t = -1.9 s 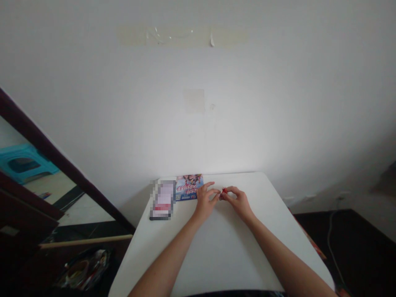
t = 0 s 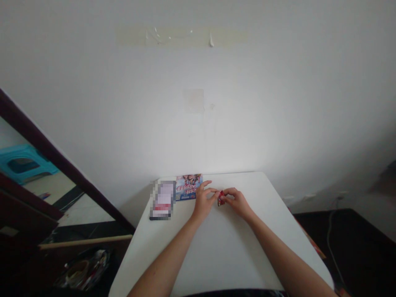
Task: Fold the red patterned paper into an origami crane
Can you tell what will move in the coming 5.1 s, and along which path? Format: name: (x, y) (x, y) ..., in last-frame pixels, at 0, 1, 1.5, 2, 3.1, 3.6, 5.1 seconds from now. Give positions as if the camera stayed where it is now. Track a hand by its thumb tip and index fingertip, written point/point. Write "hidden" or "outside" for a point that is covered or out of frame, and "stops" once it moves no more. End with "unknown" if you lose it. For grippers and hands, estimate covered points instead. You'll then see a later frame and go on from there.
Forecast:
red patterned origami paper: (221, 198) (226, 193) (225, 193) (223, 189) (221, 198) stops
left hand: (218, 192)/(218, 193) (220, 196)/(220, 195) (218, 197)/(219, 197) (217, 195)/(218, 195) (217, 201)/(215, 200) (218, 202)/(218, 196) (217, 200)/(216, 194)
right hand: (220, 196)/(221, 201) (225, 191)/(225, 195) (223, 194)/(224, 197) (222, 194)/(222, 189) (222, 199)/(223, 198) stops

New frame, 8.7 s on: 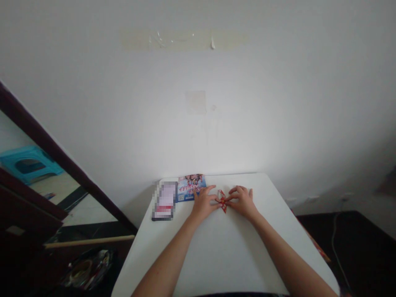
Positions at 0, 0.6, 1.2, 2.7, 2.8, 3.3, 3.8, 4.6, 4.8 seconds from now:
red patterned origami paper: (223, 201) (223, 202) (223, 201) (226, 198) (226, 197) (227, 192) (224, 194) (223, 200) (223, 200)
left hand: (221, 206)/(220, 204) (221, 205)/(219, 204) (221, 205)/(221, 201) (222, 210)/(224, 199) (221, 209)/(224, 198) (216, 203)/(219, 189) (217, 202)/(219, 191) (219, 200)/(219, 194) (219, 200)/(220, 195)
right hand: (227, 201)/(225, 202) (226, 201)/(226, 202) (226, 201)/(224, 200) (227, 196)/(225, 191) (227, 196)/(226, 190) (230, 193)/(230, 193) (226, 196)/(226, 198) (225, 200)/(224, 193) (225, 199)/(223, 194)

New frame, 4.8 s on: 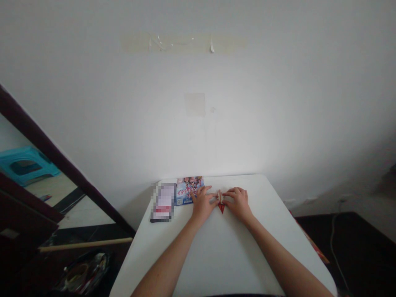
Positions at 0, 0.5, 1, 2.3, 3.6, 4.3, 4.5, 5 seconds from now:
left hand: (218, 202)/(218, 197) (218, 202)/(218, 197) (218, 202)/(218, 200) (218, 206)/(220, 205) stops
right hand: (224, 201)/(222, 195) (224, 201)/(224, 198) (225, 201)/(223, 199) (228, 202)/(222, 204) (225, 204)/(223, 204) stops

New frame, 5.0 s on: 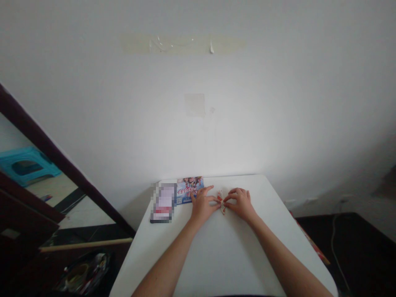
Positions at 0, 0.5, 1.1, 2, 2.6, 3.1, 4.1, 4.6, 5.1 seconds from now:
red patterned origami paper: (222, 203) (222, 204) (222, 204) (222, 203) (222, 204) (221, 203) (225, 203) (227, 206) (230, 196)
right hand: (226, 203)/(224, 202) (226, 204)/(225, 202) (226, 204)/(223, 202) (226, 204)/(224, 202) (226, 204)/(225, 202) (226, 204)/(225, 196) (226, 197)/(225, 197) (227, 198)/(225, 193) (231, 192)/(229, 192)

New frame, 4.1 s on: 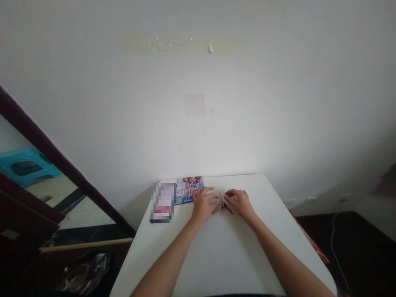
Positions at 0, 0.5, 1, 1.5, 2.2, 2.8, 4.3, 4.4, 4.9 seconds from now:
red patterned origami paper: (225, 203) (226, 205) (230, 196) (224, 199) (222, 197) (222, 197) (221, 199) stops

